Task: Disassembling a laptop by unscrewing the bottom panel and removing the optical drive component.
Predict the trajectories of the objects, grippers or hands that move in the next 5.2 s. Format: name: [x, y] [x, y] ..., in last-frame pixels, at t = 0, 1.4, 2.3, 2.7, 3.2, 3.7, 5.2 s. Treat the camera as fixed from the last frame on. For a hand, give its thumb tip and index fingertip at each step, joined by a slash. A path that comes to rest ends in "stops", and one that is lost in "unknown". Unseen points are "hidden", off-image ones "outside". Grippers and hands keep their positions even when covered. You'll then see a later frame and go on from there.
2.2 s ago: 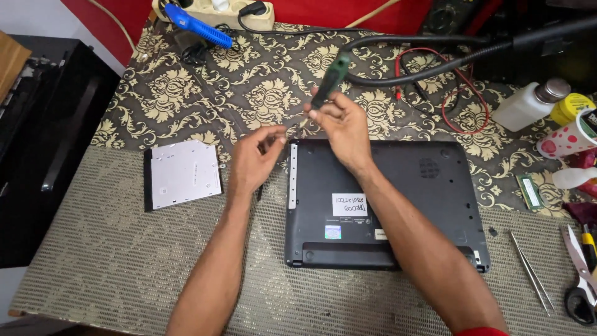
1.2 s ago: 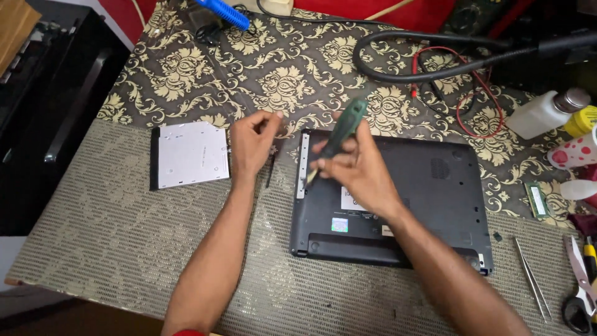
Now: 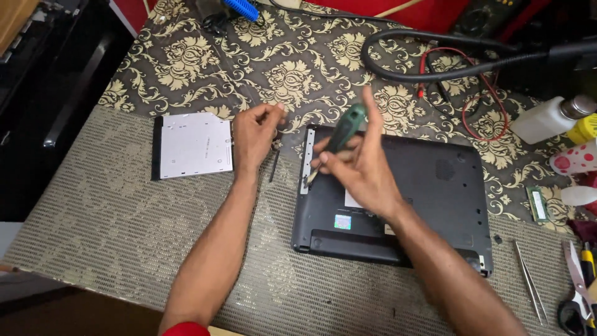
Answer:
green-handled screwdriver: [337, 142] [312, 174] [307, 169] [303, 171] [310, 178] [306, 170] [383, 259]
left hand: [282, 108]/[286, 117] [283, 108]/[285, 115] [286, 202]/[290, 185] [294, 208]/[292, 190] [295, 211]/[291, 197] [301, 211]/[296, 192] [328, 279]/[331, 263]
right hand: [325, 158]/[370, 91] [299, 195]/[306, 153] [318, 186]/[310, 173] [305, 195]/[308, 176] [311, 193]/[308, 172] [300, 196]/[303, 178] [370, 273]/[386, 235]

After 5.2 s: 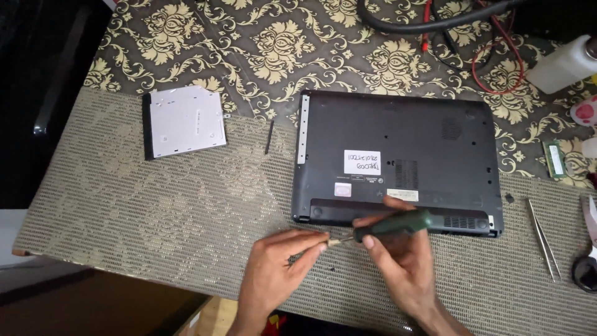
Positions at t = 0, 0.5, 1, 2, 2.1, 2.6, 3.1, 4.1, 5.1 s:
green-handled screwdriver: [381, 228] [353, 185] [327, 193] [277, 222] [279, 211] [281, 217] [296, 225] [289, 209] [274, 200]
left hand: [325, 251]/[328, 235] [272, 220]/[273, 205] [282, 216]/[285, 203] [316, 225]/[311, 211] [319, 219]/[310, 213] [316, 222]/[313, 205] [314, 224]/[313, 214] [314, 216]/[306, 206] [303, 210]/[306, 186]
right hand: [368, 243]/[384, 203] [338, 199]/[361, 156] [313, 209]/[324, 173] [376, 272]/[372, 264] [377, 273]/[372, 266] [378, 271]/[374, 261] [376, 272]/[372, 264] stops

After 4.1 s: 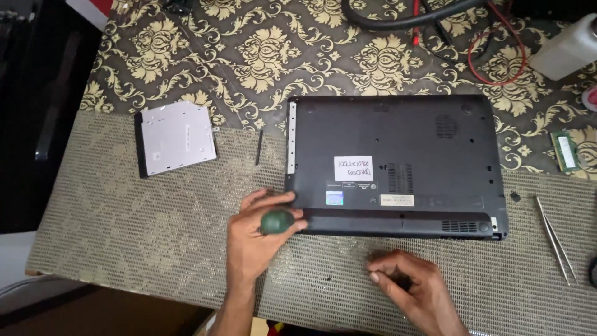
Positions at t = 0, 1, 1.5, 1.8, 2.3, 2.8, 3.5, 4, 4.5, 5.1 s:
green-handled screwdriver: [279, 221] [261, 214] [259, 240] [257, 216] [327, 242] [442, 229] [417, 246] [375, 223] [303, 227] [285, 234]
left hand: [305, 227]/[295, 217] [291, 222]/[294, 197] [301, 228]/[298, 193] [289, 217]/[296, 200] [352, 261]/[361, 264] [313, 254]/[312, 225] [344, 275]/[341, 267] [274, 239]/[264, 210] [288, 238]/[279, 212] [277, 238]/[285, 221]
right hand: [373, 278]/[366, 273] [372, 280]/[367, 275] [372, 281]/[366, 271] [373, 280]/[366, 273] [375, 266]/[379, 222] [450, 228]/[460, 202] [408, 243]/[424, 216] [362, 230]/[416, 189] [288, 239]/[292, 204] [262, 250]/[268, 215]

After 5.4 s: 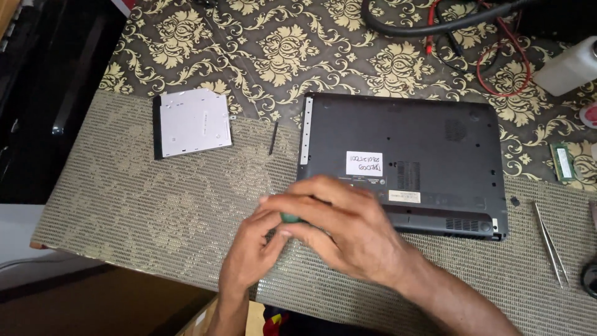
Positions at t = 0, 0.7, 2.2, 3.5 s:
green-handled screwdriver: [292, 217] [319, 235] [297, 205] [306, 198]
left hand: [293, 230]/[300, 219] [289, 223]/[284, 206] [296, 226]/[287, 206] [298, 227]/[289, 202]
right hand: [283, 230]/[271, 198] [278, 247]/[272, 205] [304, 216]/[294, 201] [290, 226]/[283, 201]

